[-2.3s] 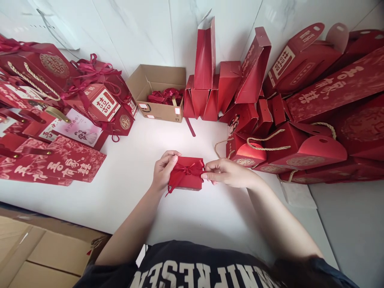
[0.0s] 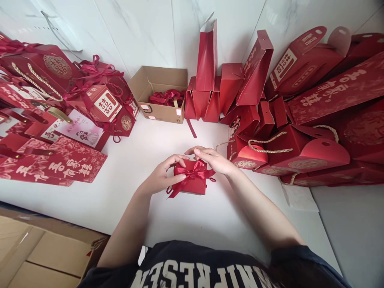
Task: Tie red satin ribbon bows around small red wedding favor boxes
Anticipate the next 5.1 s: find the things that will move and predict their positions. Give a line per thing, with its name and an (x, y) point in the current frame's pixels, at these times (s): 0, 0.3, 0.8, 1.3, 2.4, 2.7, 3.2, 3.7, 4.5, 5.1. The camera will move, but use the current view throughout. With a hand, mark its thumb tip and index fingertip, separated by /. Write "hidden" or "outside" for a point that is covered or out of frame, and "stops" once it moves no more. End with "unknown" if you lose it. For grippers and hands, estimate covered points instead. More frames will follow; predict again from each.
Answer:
small red favor box with satin bow: (191, 177) (191, 177) (186, 177) (182, 177) (188, 175) (187, 174) (187, 175) (188, 176) (188, 176) (184, 177)
left hand: (186, 176)/(186, 170) (179, 173)/(180, 175) (173, 173)/(177, 177) (173, 161)/(169, 174) (179, 164)/(168, 175) (179, 161)/(173, 173) (178, 161)/(176, 172) (180, 169)/(171, 174) (177, 163)/(170, 172) (187, 167)/(171, 172)
right hand: (194, 150)/(199, 166) (197, 151)/(198, 166) (185, 197)/(182, 186) (189, 195)/(191, 201) (203, 168)/(209, 172) (201, 167)/(205, 167) (200, 171)/(197, 164) (199, 168)/(198, 165) (202, 169)/(204, 169) (193, 197)/(190, 197)

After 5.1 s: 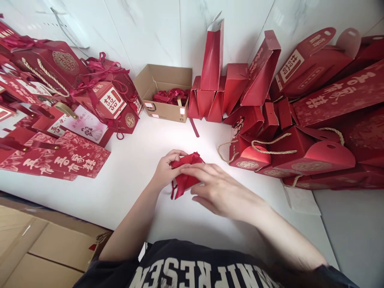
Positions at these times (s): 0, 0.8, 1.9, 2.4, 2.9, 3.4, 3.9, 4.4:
small red favor box with satin bow: (186, 174) (190, 174) (193, 176) stops
left hand: (189, 165)/(174, 169) (191, 170)/(174, 171) (197, 179)/(181, 171) (193, 170)/(183, 169) (194, 178)/(188, 165) (194, 179)/(187, 166) (188, 166)/(177, 172) (186, 167)/(176, 173)
right hand: (195, 194)/(192, 194) (208, 198)/(201, 201) (204, 164)/(211, 173) (202, 165)/(208, 171) (202, 166)/(208, 171) (203, 166)/(209, 171) (203, 163)/(208, 172) (207, 156)/(209, 160)

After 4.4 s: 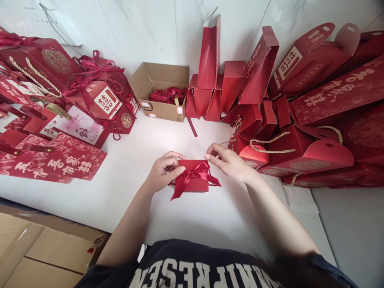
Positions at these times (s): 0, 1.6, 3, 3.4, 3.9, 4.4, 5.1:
small red favor box with satin bow: (193, 176) (195, 173) (195, 122) (190, 113) (192, 123) (198, 114) (190, 122)
left hand: (184, 168)/(174, 175) (187, 190)/(188, 161) (185, 138)/(184, 103) (182, 132)/(174, 100) (183, 141)/(183, 106) (182, 116)/(188, 110) (194, 133)/(188, 113)
right hand: (205, 157)/(207, 160) (216, 188)/(221, 178) (219, 131)/(222, 92) (196, 150)/(200, 118) (205, 145)/(212, 105) (198, 129)/(216, 103) (201, 140)/(212, 108)

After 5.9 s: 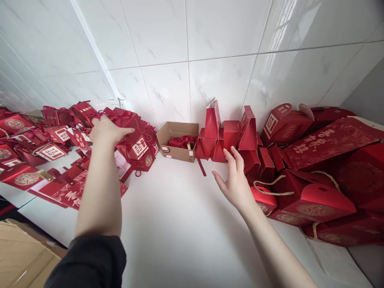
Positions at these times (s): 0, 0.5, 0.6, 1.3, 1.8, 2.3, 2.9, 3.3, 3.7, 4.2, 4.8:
small red favor box with satin bow: (114, 124) (114, 123) (114, 123) (129, 130) stops
small red favor box with rope handles: (263, 199) (263, 199) (263, 199) (263, 199) (268, 192) (241, 190) (216, 190) (207, 181) (206, 186) (205, 187) (208, 194)
left hand: (139, 130)/(108, 120) (135, 130)/(107, 118) (136, 131)/(108, 118) (193, 159)/(188, 145) (257, 209)/(246, 168) (228, 201)/(229, 169) (202, 180)/(202, 182) (199, 170)/(192, 182) (204, 174)/(199, 180) (204, 173)/(200, 185) (205, 185)/(201, 195)
right hand: (217, 171)/(225, 149) (218, 171)/(224, 151) (220, 170)/(225, 151) (269, 165)/(263, 161) (335, 171)/(327, 165) (317, 173)/(307, 169) (228, 193)/(225, 185) (212, 200)/(215, 209) (209, 197)/(207, 190) (204, 193)/(204, 192) (216, 199)/(214, 193)

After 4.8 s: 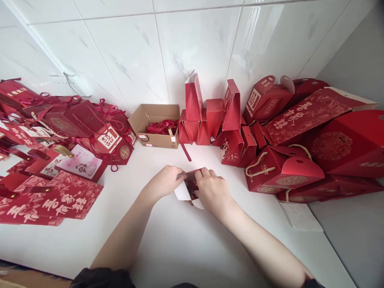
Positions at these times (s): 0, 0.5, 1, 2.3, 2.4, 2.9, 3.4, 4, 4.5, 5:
small red favor box with rope handles: (191, 187) (194, 165) (190, 168) (189, 182) (189, 182) (190, 183) (191, 183) (188, 180) stops
left hand: (189, 175)/(185, 185) (171, 156)/(175, 157) (171, 156)/(176, 157) (183, 175)/(183, 170) (184, 177)/(182, 171) (183, 175)/(186, 162) (189, 192)/(194, 166) (168, 167)/(174, 156) (163, 127)/(164, 122) (165, 111)/(160, 117)
right hand: (201, 186)/(199, 180) (217, 157)/(216, 157) (218, 158)/(218, 161) (191, 192)/(189, 161) (190, 190)/(189, 160) (196, 181)/(192, 155) (202, 182)/(191, 174) (199, 173)/(198, 168) (206, 173)/(204, 169) (208, 171)/(206, 168)

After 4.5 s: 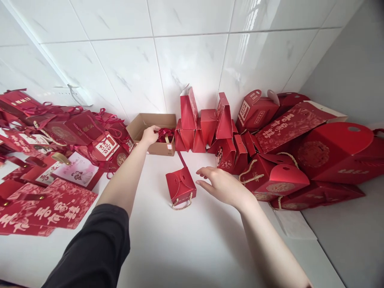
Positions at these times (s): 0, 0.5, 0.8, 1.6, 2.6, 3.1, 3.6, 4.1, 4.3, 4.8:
red satin ribbon strip: (161, 132) (160, 128) (152, 100) (193, 188) (197, 179) (175, 210) (186, 214) (181, 202) (185, 209) (199, 213)
left hand: (161, 135)/(162, 131) (163, 121)/(157, 126) (149, 92)/(150, 96) (192, 189)/(193, 183) (176, 211)/(168, 214) (177, 223)/(177, 220) (181, 202)/(176, 210) (186, 195)/(174, 201) (186, 202)/(174, 208) (175, 184)/(163, 190)
right hand: (200, 180)/(198, 176) (202, 179)/(201, 175) (200, 179)/(199, 177) (194, 183)/(203, 192) (218, 158)/(224, 167) (196, 193)/(186, 195) (186, 199)/(191, 210) (186, 208)/(181, 212) (190, 221)/(179, 222) (228, 258)/(219, 257)

